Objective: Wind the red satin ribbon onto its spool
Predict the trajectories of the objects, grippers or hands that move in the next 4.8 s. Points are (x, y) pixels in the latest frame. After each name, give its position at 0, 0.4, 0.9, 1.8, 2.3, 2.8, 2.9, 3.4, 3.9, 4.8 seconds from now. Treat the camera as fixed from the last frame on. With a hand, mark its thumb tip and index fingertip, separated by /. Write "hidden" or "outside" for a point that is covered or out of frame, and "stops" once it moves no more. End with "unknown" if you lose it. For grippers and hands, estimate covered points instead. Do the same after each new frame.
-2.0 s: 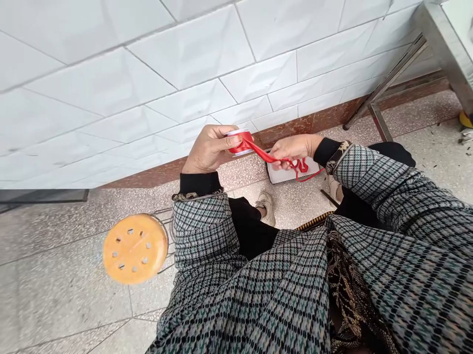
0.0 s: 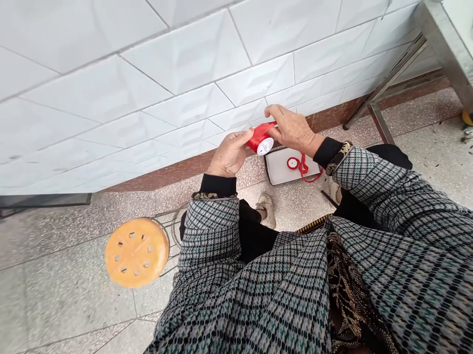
white spool of wide red satin ribbon: (260, 141) (259, 146) (270, 142) (280, 145) (279, 141) (276, 128) (270, 120) (228, 98) (238, 108) (248, 124)
left hand: (256, 125)/(257, 138) (253, 132)/(251, 143) (265, 146)/(266, 146) (277, 149)/(281, 147) (278, 146)/(282, 143) (271, 133)/(280, 130) (264, 126)/(274, 124) (230, 105)/(235, 102) (245, 114)/(247, 108) (263, 138)/(255, 136)
right hand: (268, 126)/(263, 119) (272, 128)/(268, 129) (281, 123)/(276, 129) (285, 94)/(280, 104) (288, 99)/(284, 111) (278, 129)/(276, 135) (278, 136)/(274, 141) (275, 152)/(268, 154) (268, 153)/(263, 158) (279, 145)/(281, 137)

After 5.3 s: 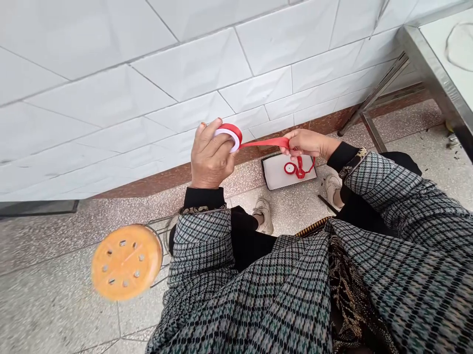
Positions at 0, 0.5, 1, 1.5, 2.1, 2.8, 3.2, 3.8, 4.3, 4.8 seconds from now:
white spool of wide red satin ribbon: (228, 138) (250, 164) (256, 162) (256, 165) (256, 165) (253, 163) (255, 163) (251, 160) (255, 162) (256, 163)
left hand: (241, 150)/(233, 150) (255, 168)/(253, 165) (259, 162)/(255, 165) (261, 167)/(256, 170) (258, 165)/(254, 169) (256, 165)/(253, 167) (259, 164)/(254, 168) (255, 161)/(250, 165) (258, 163)/(256, 166) (262, 163)/(258, 166)
right hand: (289, 153)/(284, 153) (308, 112)/(305, 115) (271, 165)/(265, 155) (264, 162)/(267, 163) (275, 160)/(276, 161) (266, 153)/(269, 156) (265, 141)/(276, 148) (268, 146)/(272, 148) (266, 159)/(268, 160) (261, 159)/(262, 160)

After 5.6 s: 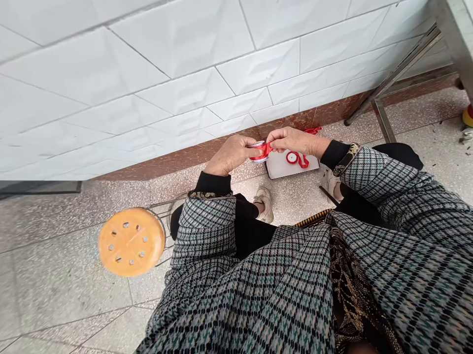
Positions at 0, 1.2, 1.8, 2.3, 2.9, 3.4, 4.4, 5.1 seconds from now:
white spool of wide red satin ribbon: (259, 151) (260, 147) (261, 144) (272, 144) (271, 148) (279, 154) (281, 148) (276, 149)
left hand: (264, 153)/(259, 156) (263, 147)/(260, 152) (266, 147)/(263, 147) (270, 155)/(273, 154) (266, 154)/(269, 155) (276, 162)/(280, 158) (276, 152)/(280, 149) (270, 142)/(258, 164)
right hand: (270, 147)/(270, 149) (287, 122)/(297, 124) (284, 121)/(294, 121) (272, 141)/(285, 136) (278, 160)/(280, 153) (284, 152)/(277, 147) (286, 147)/(283, 144) (281, 149)/(281, 146)

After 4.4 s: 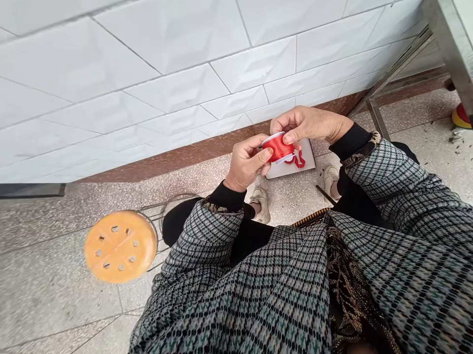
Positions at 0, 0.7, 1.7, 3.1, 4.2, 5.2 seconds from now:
white spool of wide red satin ribbon: (278, 148) (272, 148) (283, 140) (270, 97) (277, 103) (278, 104)
left hand: (272, 152)/(277, 148) (266, 141)/(254, 164) (279, 152)/(277, 155) (275, 115)/(274, 119) (286, 139)/(272, 147) (282, 142)/(284, 144)
right hand: (283, 146)/(279, 143) (277, 149)/(278, 146) (289, 134)/(282, 140) (260, 84)/(269, 104) (272, 85)/(272, 99) (272, 89)/(276, 99)

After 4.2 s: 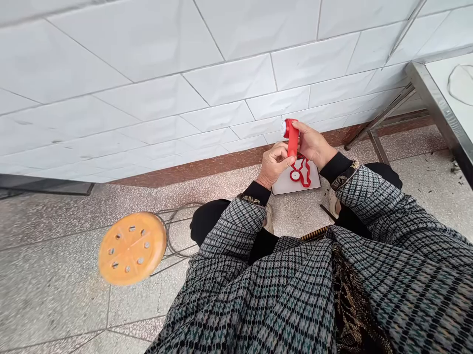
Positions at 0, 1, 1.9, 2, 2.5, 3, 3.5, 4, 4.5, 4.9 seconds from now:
white spool of wide red satin ribbon: (291, 130) (292, 130) (283, 152) (282, 153) (277, 164) (283, 171) (287, 168) (284, 168) (288, 153) (282, 150)
left hand: (297, 158)/(285, 164) (293, 161)/(294, 163) (274, 145)/(273, 147) (276, 146)/(274, 147) (272, 152)/(267, 146) (295, 165)/(294, 169) (277, 162)/(278, 160) (270, 152)/(274, 153) (279, 156)/(284, 153) (281, 155)/(285, 154)
right hand: (288, 117)/(288, 126) (288, 119)/(290, 127) (278, 149)/(283, 152) (277, 152)/(282, 154) (278, 168)/(280, 173) (285, 175)/(287, 178) (288, 173)/(288, 175) (287, 174)/(287, 177) (282, 159)/(283, 160) (281, 144)/(282, 153)

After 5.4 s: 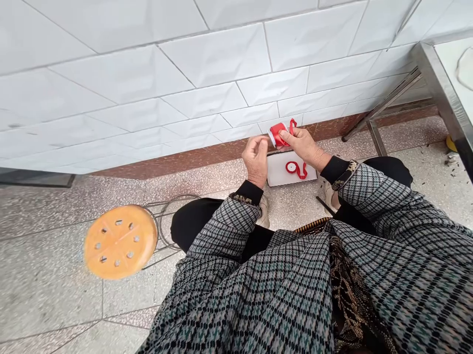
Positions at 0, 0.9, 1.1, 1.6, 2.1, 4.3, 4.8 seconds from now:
white spool of wide red satin ribbon: (279, 136) (281, 157) (284, 160) (277, 163) (243, 154) (240, 154) (250, 159)
left hand: (266, 139)/(268, 141) (279, 153)/(276, 148) (282, 158)/(279, 151) (280, 164)/(273, 165) (250, 157)/(242, 159) (244, 155)/(236, 159) (256, 161)/(249, 163)
right hand: (271, 128)/(277, 139) (276, 159)/(286, 162) (275, 158)/(287, 159) (277, 143)/(288, 150) (269, 156)/(272, 154) (291, 129)/(299, 130) (255, 152)/(257, 151)

